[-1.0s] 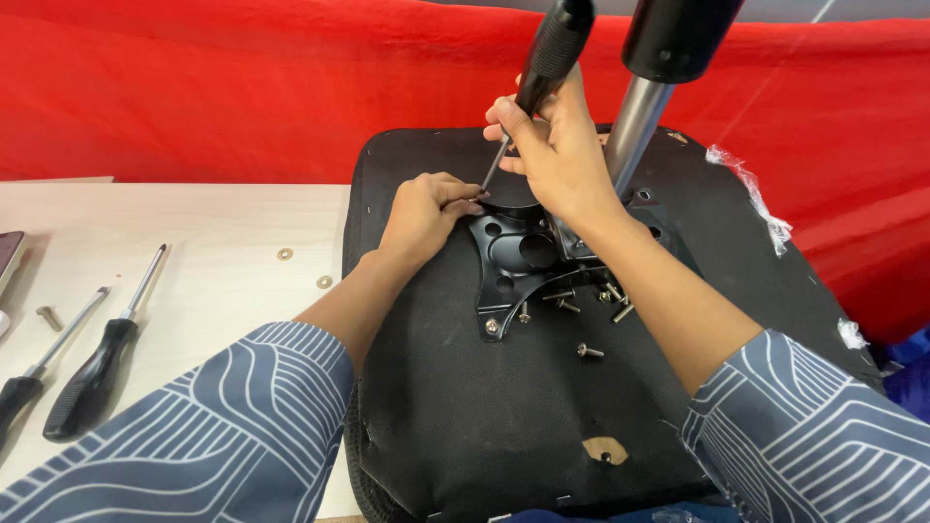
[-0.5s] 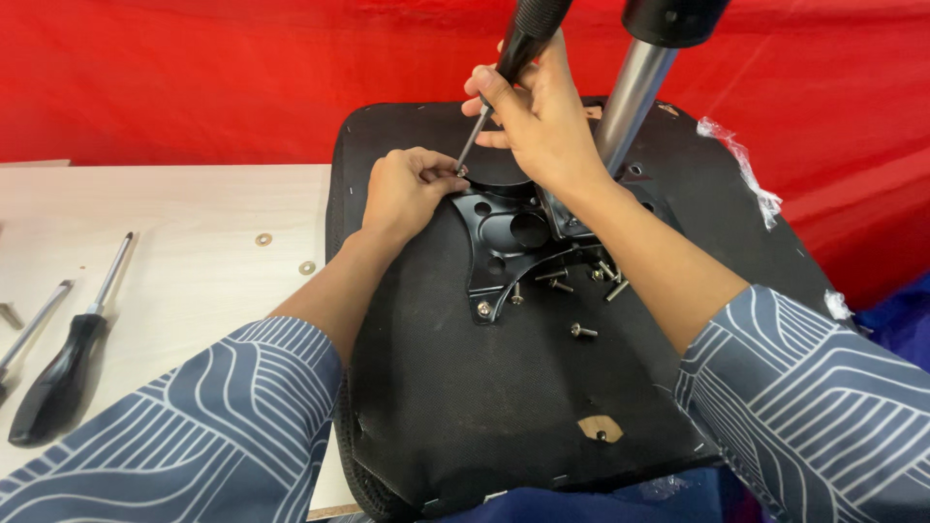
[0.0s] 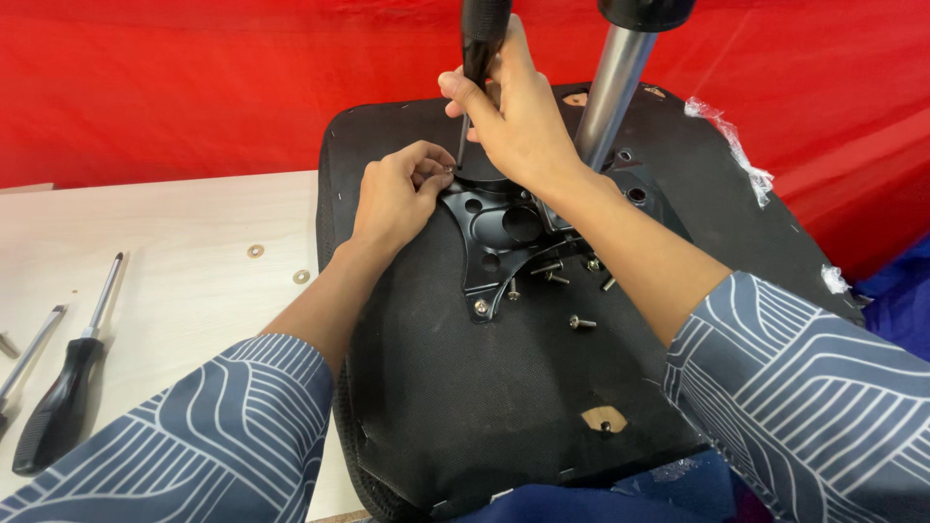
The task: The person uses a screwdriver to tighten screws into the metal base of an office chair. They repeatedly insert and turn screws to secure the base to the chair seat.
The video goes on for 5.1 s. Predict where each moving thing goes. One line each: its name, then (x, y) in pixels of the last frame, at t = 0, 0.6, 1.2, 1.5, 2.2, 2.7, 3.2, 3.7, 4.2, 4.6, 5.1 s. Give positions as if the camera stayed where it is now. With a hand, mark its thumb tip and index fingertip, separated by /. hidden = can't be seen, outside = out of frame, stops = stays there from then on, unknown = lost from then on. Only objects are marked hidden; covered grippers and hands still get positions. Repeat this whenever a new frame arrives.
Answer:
black-handled screwdriver: (475, 65) (474, 55) (454, 50) (470, 43) (474, 48) (461, 53) (457, 55) (445, 57) (456, 65) (457, 54) (463, 51)
left hand: (445, 177)/(446, 164) (447, 174)/(440, 162) (458, 159)/(443, 147) (459, 162)/(452, 147) (452, 156)/(452, 139) (468, 157)/(445, 146) (453, 149)/(456, 134) (443, 152)/(448, 135) (446, 145)/(452, 131) (452, 142)/(455, 130) (446, 148)/(463, 135)
right hand: (443, 75)/(474, 33) (445, 63)/(473, 15) (440, 66)/outside (454, 53)/outside (446, 67)/(464, 18) (434, 80)/(462, 60) (435, 76)/(454, 55) (435, 74)/(439, 21) (422, 86)/(435, 39) (437, 67)/(436, 22) (453, 67)/(456, 17)

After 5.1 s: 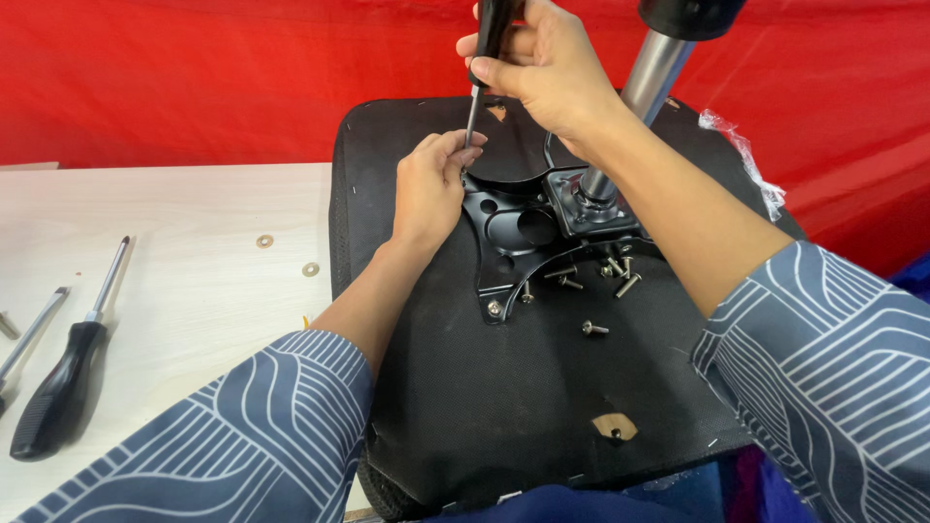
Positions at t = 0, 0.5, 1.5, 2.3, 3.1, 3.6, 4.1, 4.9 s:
black-handled screwdriver: (487, 51) (490, 53) (467, 53) (470, 58) (480, 59) (474, 49) (495, 50) (472, 56)
right hand: (477, 66)/(482, 16) (466, 71)/(481, 43) (468, 74)/(481, 13) (448, 72)/(469, 49) (446, 72)/(463, 57) (463, 56)/(458, 20) (464, 43)/(473, 21) (438, 58)/(463, 22)

